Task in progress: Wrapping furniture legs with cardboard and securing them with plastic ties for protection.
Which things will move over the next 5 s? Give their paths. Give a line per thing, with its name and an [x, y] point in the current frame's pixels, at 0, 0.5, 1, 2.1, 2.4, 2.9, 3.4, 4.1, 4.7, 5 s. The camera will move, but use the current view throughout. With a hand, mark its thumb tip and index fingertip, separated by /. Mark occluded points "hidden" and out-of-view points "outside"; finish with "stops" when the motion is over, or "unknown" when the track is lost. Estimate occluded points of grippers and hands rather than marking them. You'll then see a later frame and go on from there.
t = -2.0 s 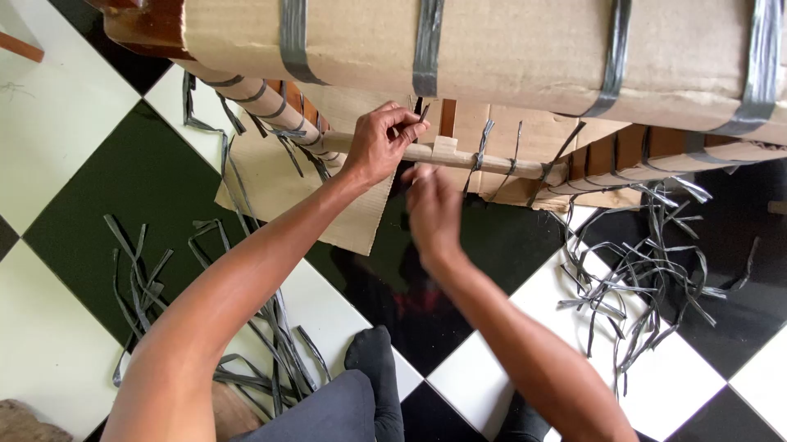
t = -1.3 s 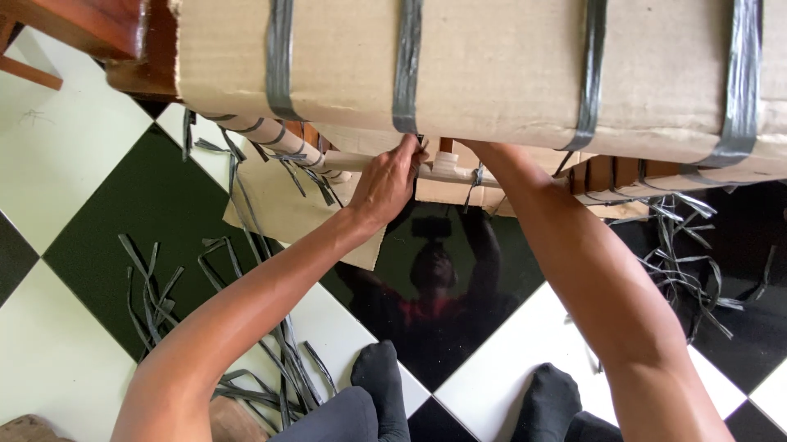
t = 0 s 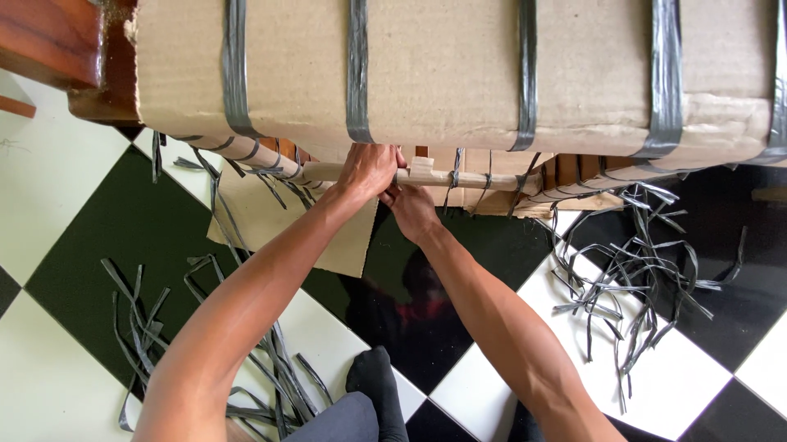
gray plastic tie: [396, 179] [396, 179] [396, 175] [394, 166] [393, 166] [391, 158] [392, 156] [393, 164] [395, 170] [396, 172]
left hand: [393, 150]/[400, 172] [400, 155]/[395, 166] [394, 146]/[389, 157] [393, 163]/[389, 164] [385, 152]/[384, 155] [393, 162]/[373, 149] [393, 172]/[389, 170] [389, 171]/[399, 160] [378, 188]/[381, 183] [380, 205]/[382, 201]
right hand: [401, 172]/[393, 167] [407, 159]/[404, 164] [396, 198]/[392, 199] [392, 154]/[394, 150] [393, 164]/[391, 158] [396, 154]/[386, 153] [401, 166]/[394, 160] [405, 164]/[404, 164] [409, 144]/[412, 142] [408, 131]/[418, 134]

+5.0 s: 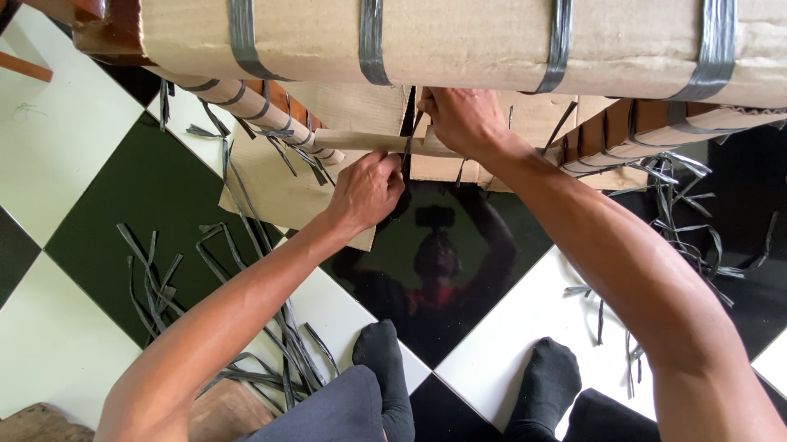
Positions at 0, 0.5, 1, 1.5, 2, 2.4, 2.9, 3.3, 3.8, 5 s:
gray plastic tie: hidden hidden hidden hidden hidden hidden hidden [554, 241] [494, 242] [364, 111]
tangled bunch of gray plastic ties: [646, 264] [646, 264] [646, 264] [651, 257] [611, 286] [590, 298] stops
left hand: [392, 175]/[394, 171] [396, 230]/[384, 228] [383, 247]/[378, 245] [401, 240]/[395, 239] [400, 237]/[396, 235] [392, 234]/[388, 234] [390, 233]/[385, 233] [493, 264]/[485, 244] [462, 243]/[457, 246] [378, 172]/[349, 152]
right hand: [424, 99]/[434, 103] [474, 204]/[457, 194] [624, 213]/[636, 212] [642, 222]/[654, 214] [587, 263]/[594, 263] [633, 202]/[634, 185] [594, 232]/[594, 225] [557, 238]/[565, 237] [523, 253]/[529, 246] [390, 100]/[391, 104]

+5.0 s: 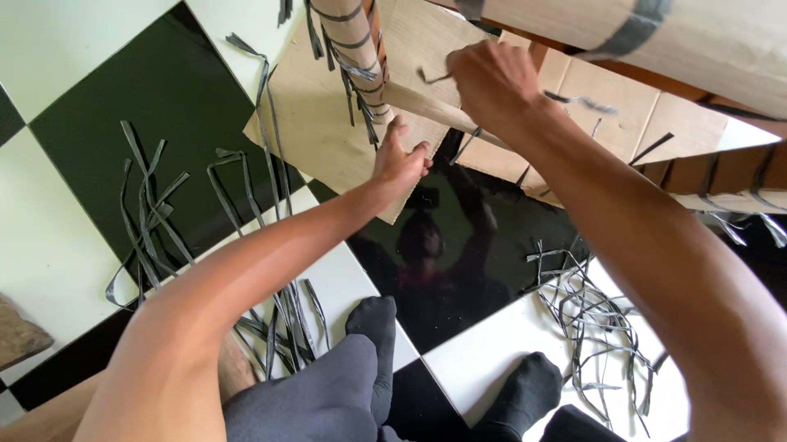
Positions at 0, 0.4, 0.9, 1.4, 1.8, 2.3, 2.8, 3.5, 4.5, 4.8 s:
gray plastic tie: [440, 80] [428, 110] [438, 131] [443, 119] [449, 129] [441, 113] [437, 102] [439, 108] [446, 122] [442, 122]
left hand: [426, 148]/[399, 118] [436, 128]/[430, 125] [427, 151]/[428, 159] [434, 139]/[433, 145] [440, 146]/[434, 158] [426, 105]/[420, 117] [446, 87]/[434, 98] [441, 130]/[448, 111] [439, 128]/[441, 120] [435, 131]/[431, 127]
right hand: [472, 76]/[471, 81] [447, 99]/[443, 99] [467, 91]/[444, 98] [441, 143]/[430, 127] [454, 106]/[449, 105] [460, 85]/[453, 77] [449, 122]/[436, 119] [445, 117]/[454, 129] [456, 120]/[466, 121] [449, 115]/[463, 115]

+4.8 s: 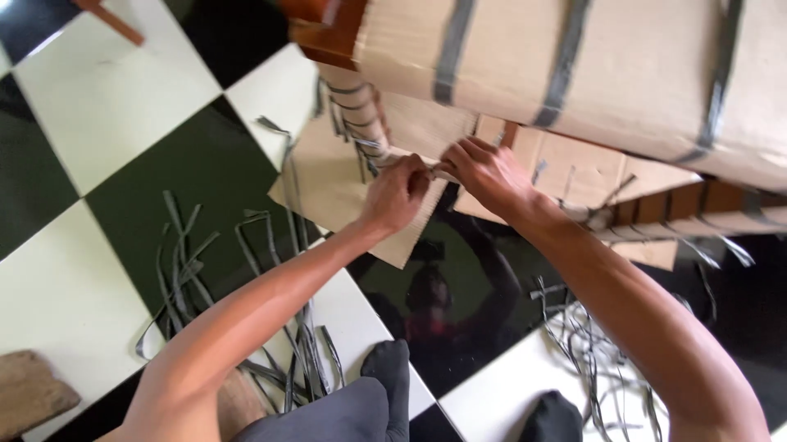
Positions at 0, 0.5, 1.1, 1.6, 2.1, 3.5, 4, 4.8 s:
gray plastic tie: [434, 169] [443, 162] [440, 164] [438, 163] [432, 155] [434, 152] [438, 159] [442, 161]
left hand: [429, 178]/[426, 175] [420, 194]/[415, 201] [433, 184]/[424, 185] [428, 182]/[427, 184] [433, 163]/[431, 177] [430, 158]/[440, 150] [427, 162]/[441, 155] [423, 166]/[425, 163]
right hand: [438, 164]/[450, 162] [466, 129]/[476, 135] [448, 155]/[455, 159] [445, 149]/[448, 146] [440, 160]/[437, 159] [445, 153]/[447, 154] [445, 152]/[452, 158] [461, 144]/[464, 146]

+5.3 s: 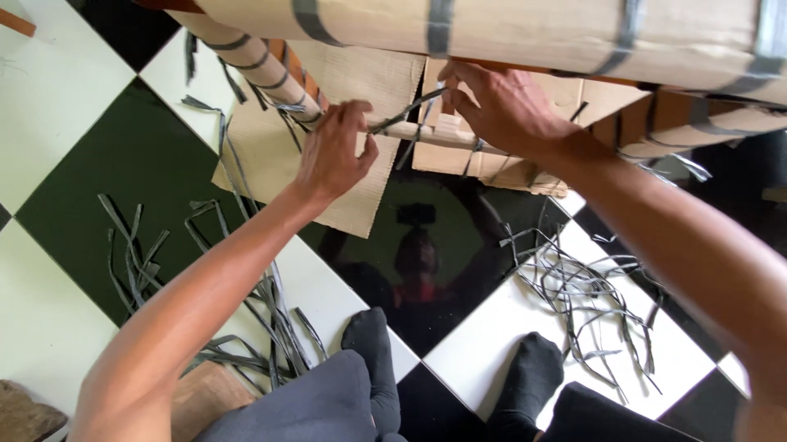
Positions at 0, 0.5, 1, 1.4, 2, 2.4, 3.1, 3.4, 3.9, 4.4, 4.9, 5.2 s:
gray plastic tie: [396, 119] [422, 117] stops
left hand: [366, 137]/[369, 108] [413, 151]/[401, 143] [404, 165]/[391, 163] [419, 147]/[404, 151] [416, 151]/[412, 154] [413, 161]/[404, 168] [420, 144]/[418, 139] [418, 133]/[411, 144] [405, 107]/[409, 112] [410, 136]/[411, 132] [417, 134]/[410, 132] [412, 118]/[415, 116]
right hand: [449, 92]/[448, 78] [475, 145]/[486, 148] [447, 121]/[449, 127] [448, 115]/[451, 119] [424, 109]/[431, 113] [431, 117]/[435, 114] [421, 127]/[416, 126] [420, 131]/[420, 125] [425, 133]/[426, 137] [425, 136]/[429, 139] [429, 131]/[430, 120] [430, 124]/[431, 114]

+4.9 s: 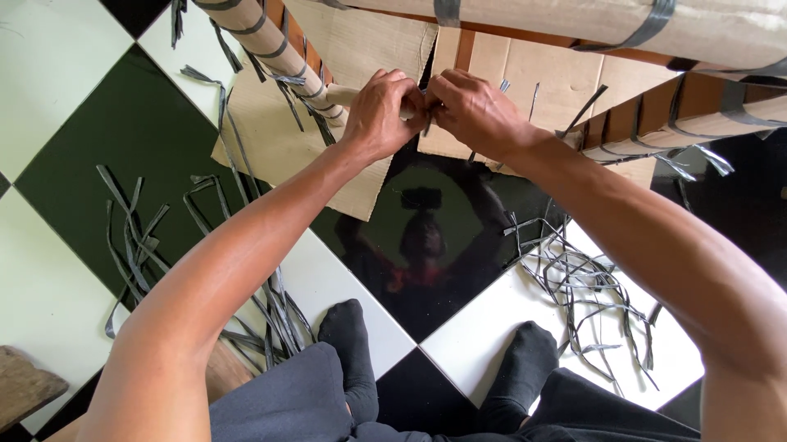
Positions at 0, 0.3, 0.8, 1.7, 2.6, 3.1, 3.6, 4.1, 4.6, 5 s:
gray plastic tie: [503, 88] [503, 88] [503, 88] [503, 88] [503, 88] [489, 121] [487, 124] [493, 125] [496, 122] [492, 114]
left hand: [422, 113]/[414, 111] [417, 96]/[421, 94] [420, 104]/[421, 102] [405, 109]/[415, 96] [416, 103]/[423, 90] [486, 147]/[464, 156] [473, 147]/[467, 152] [476, 147]/[463, 154] [487, 106]/[480, 115] [485, 97]/[476, 100]
right hand: [434, 111]/[436, 99] [435, 103]/[436, 92] [437, 100]/[439, 97] [448, 92]/[450, 92] [518, 65]/[533, 97] [491, 103]/[498, 106] [488, 95]/[499, 100] [491, 105]/[495, 108] [492, 115]/[489, 116] [488, 115]/[487, 116]

